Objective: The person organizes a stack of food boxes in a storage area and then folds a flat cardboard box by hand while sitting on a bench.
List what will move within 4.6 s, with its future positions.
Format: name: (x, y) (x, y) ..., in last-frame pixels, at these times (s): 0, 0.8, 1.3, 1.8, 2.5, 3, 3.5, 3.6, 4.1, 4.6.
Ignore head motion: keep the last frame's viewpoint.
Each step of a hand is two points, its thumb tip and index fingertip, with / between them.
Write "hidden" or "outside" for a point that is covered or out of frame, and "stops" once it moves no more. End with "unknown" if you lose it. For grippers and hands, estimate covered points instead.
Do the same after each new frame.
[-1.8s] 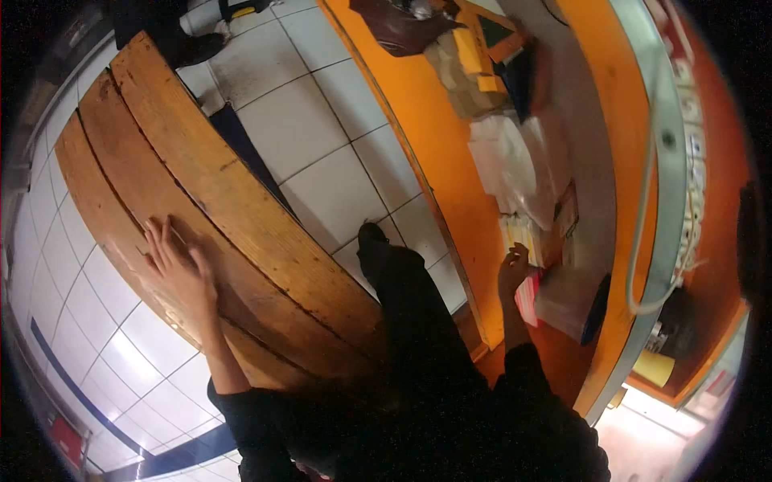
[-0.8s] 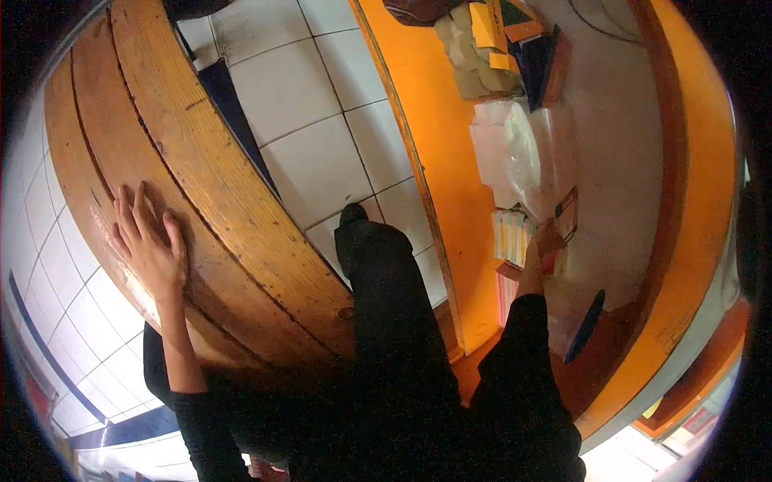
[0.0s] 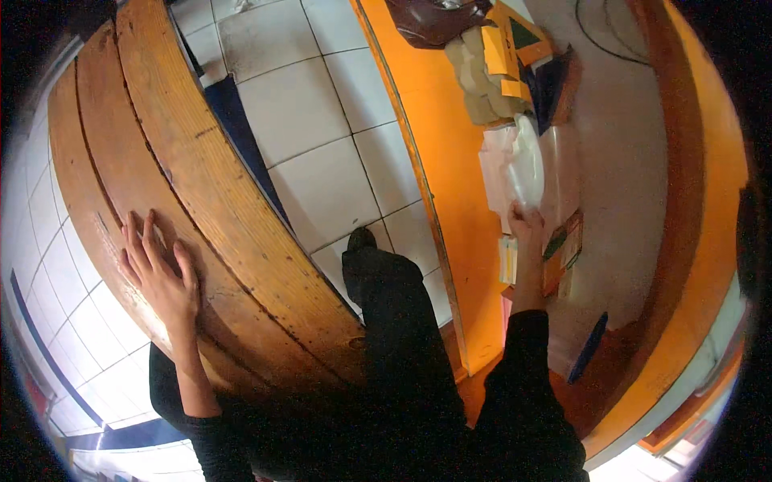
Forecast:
stack of flat white die-cut box blanks: (562, 247) (562, 247) (556, 236) (560, 240) (558, 239) (558, 240) (561, 242) (562, 241) (536, 306) (244, 449)
right hand: (537, 204)/(528, 196) (530, 253)/(527, 253) (535, 263)/(550, 248) (536, 264)/(556, 245) (535, 264)/(556, 243) (539, 264)/(558, 248) (551, 260)/(563, 250) (556, 264)/(565, 260) (565, 324)/(559, 306) (363, 446)/(359, 431)

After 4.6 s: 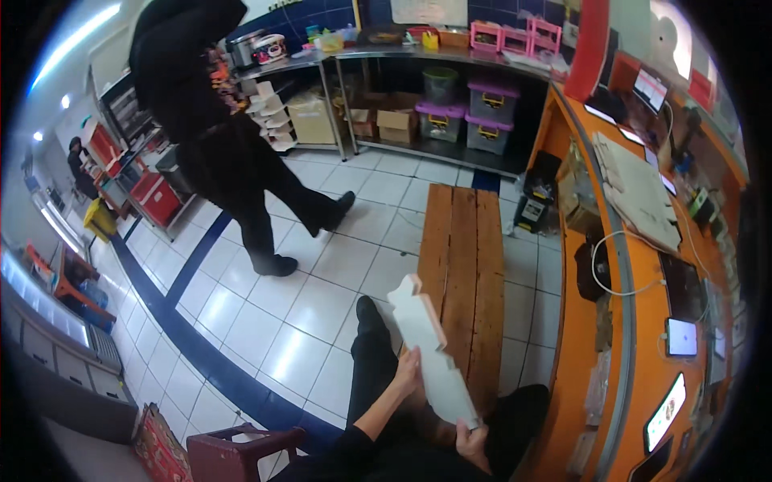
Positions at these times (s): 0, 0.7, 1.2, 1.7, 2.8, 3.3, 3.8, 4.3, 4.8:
stack of flat white die-cut box blanks: (432, 352) (475, 371) (483, 374) (468, 342) (452, 357) stops
left hand: (416, 347)/(426, 345) (451, 382)/(437, 366) (439, 377)/(436, 371) (442, 377)/(432, 365) (439, 375)/(419, 363) (441, 377)/(427, 365) (436, 373)/(424, 363) (437, 377)/(421, 364) (443, 377)/(426, 363)
right hand: (459, 423)/(463, 416) (480, 384)/(484, 381) (480, 384)/(485, 380) (481, 372)/(489, 360) (470, 379)/(489, 370) (467, 381)/(489, 370) (464, 379)/(486, 369) (458, 382)/(479, 371) (470, 376)/(483, 370)

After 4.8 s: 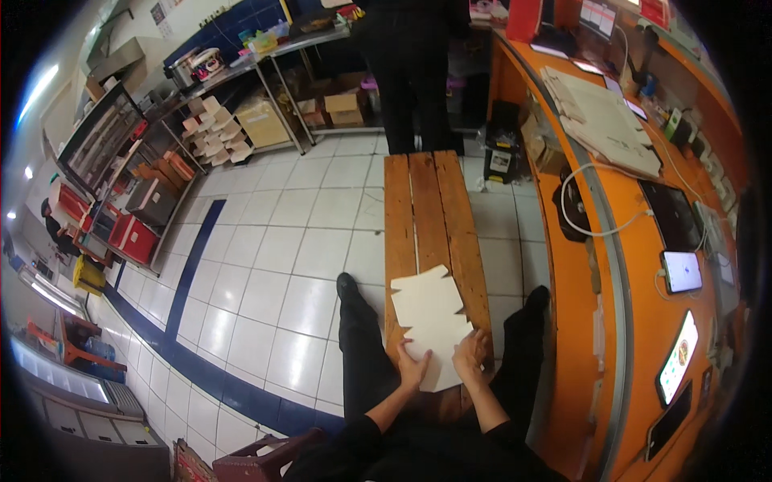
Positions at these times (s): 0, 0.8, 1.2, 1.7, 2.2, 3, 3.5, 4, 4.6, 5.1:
stack of flat white die-cut box blanks: (432, 328) (431, 328) (430, 328) (423, 327) (430, 327) (424, 325) (415, 325) stops
right hand: (459, 345)/(472, 336) (461, 345)/(473, 336) (460, 346)/(472, 337) (456, 345)/(458, 340) (469, 348)/(477, 338) (464, 336)/(469, 330) (458, 334)/(457, 330) (442, 341)/(446, 341) (450, 324)/(453, 322) (452, 329)/(454, 325)

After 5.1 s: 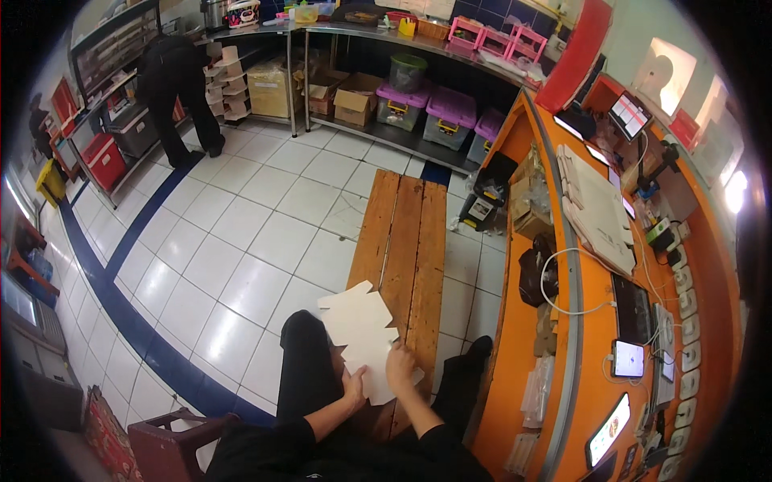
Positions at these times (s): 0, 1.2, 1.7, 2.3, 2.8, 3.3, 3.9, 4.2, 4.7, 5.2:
stack of flat white die-cut box blanks: (363, 339) (409, 322) (405, 323) (382, 336) (381, 330) (380, 330) (381, 329) (382, 320) (339, 286) (344, 268)
left hand: (365, 367)/(358, 361) (378, 361)/(377, 353) (375, 356)/(377, 358) (366, 349)/(353, 337) (365, 344)/(348, 335) (360, 377)/(346, 364) (364, 382)/(355, 369) (360, 375)/(346, 366) (224, 440)/(223, 440) (164, 383)/(161, 383)
right hand: (396, 354)/(400, 351) (428, 397)/(440, 391) (425, 380)/(442, 363) (398, 363)/(406, 353) (399, 380)/(408, 371) (401, 379)/(415, 372) (400, 379)/(402, 378) (401, 374)/(413, 365) (390, 312)/(380, 307) (411, 38)/(420, 22)

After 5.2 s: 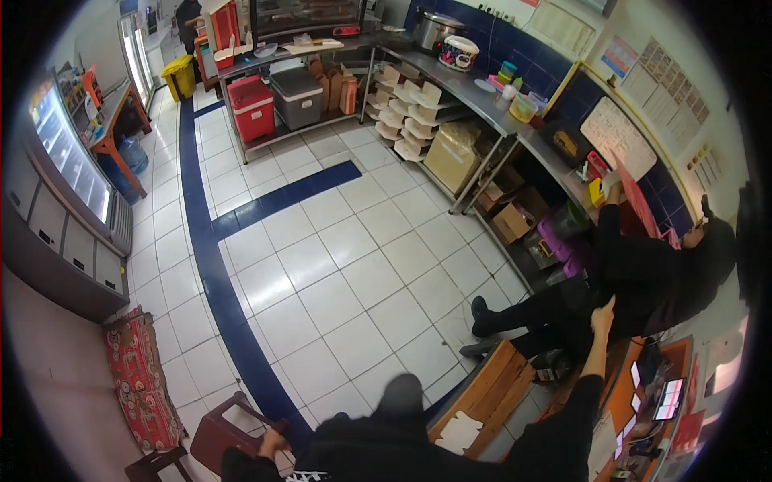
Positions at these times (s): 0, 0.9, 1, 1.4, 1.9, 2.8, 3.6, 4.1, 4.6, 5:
long stack of nested red food boxes: (410, 92) (410, 92) (410, 92) (410, 92) (410, 92) (418, 89) (418, 101) (413, 101) (400, 102) (382, 100)
left hand: (292, 437)/(285, 430) (283, 261)/(289, 275) (301, 224)/(301, 230) (375, 138)/(372, 139) (378, 118)/(378, 118) (408, 83)/(406, 84) (407, 84)/(406, 85) (402, 85)/(401, 86) (382, 88)/(383, 91) (360, 90)/(358, 93)
right hand: (600, 310)/(615, 295) (448, 237)/(450, 240) (432, 189)/(434, 191) (410, 76)/(411, 76) (412, 62)/(416, 66) (426, 74)/(429, 76) (437, 84)/(442, 86) (436, 81)/(442, 81) (431, 81)/(437, 87) (415, 87)/(417, 95)

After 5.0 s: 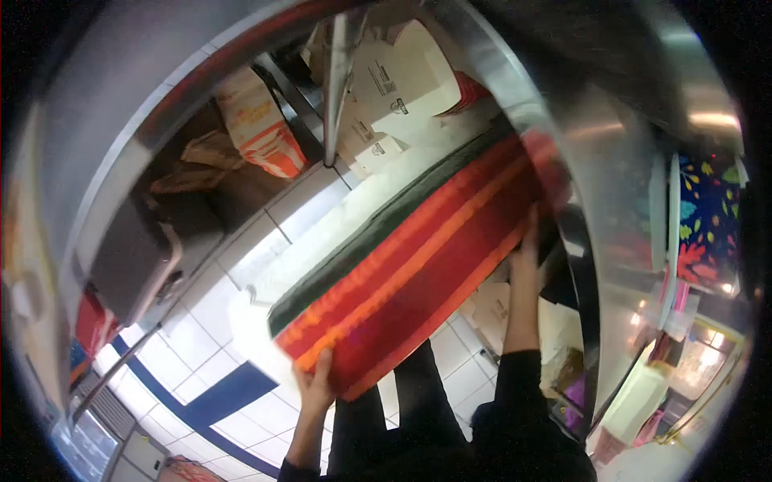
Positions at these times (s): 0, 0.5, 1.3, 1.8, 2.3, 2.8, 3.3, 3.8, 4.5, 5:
long stack of nested red food boxes: (404, 259) (297, 426) (599, 364) (625, 310) (631, 330) hidden hidden hidden hidden hidden
single red and white food box: hidden hidden hidden (349, 261) (349, 261) (337, 283) (447, 90) (491, 58) (505, 52) (505, 52)
left hand: (324, 351)/(317, 338) outside outside/(622, 475) (684, 322)/(664, 250) (358, 391)/(357, 371) (331, 408)/(316, 390) (329, 398)/(316, 384) (331, 397)/(318, 384) (331, 395)/(318, 382) (365, 328)/(362, 314)
right hand: (534, 207)/(520, 205) (429, 425)/(403, 392) (666, 371)/(645, 352) (667, 360)/(657, 353) (372, 330)/(393, 314) (371, 293)/(372, 283) (468, 136)/(467, 124) (469, 88)/(471, 80) (443, 95)/(432, 86) (497, 204)/(482, 206)

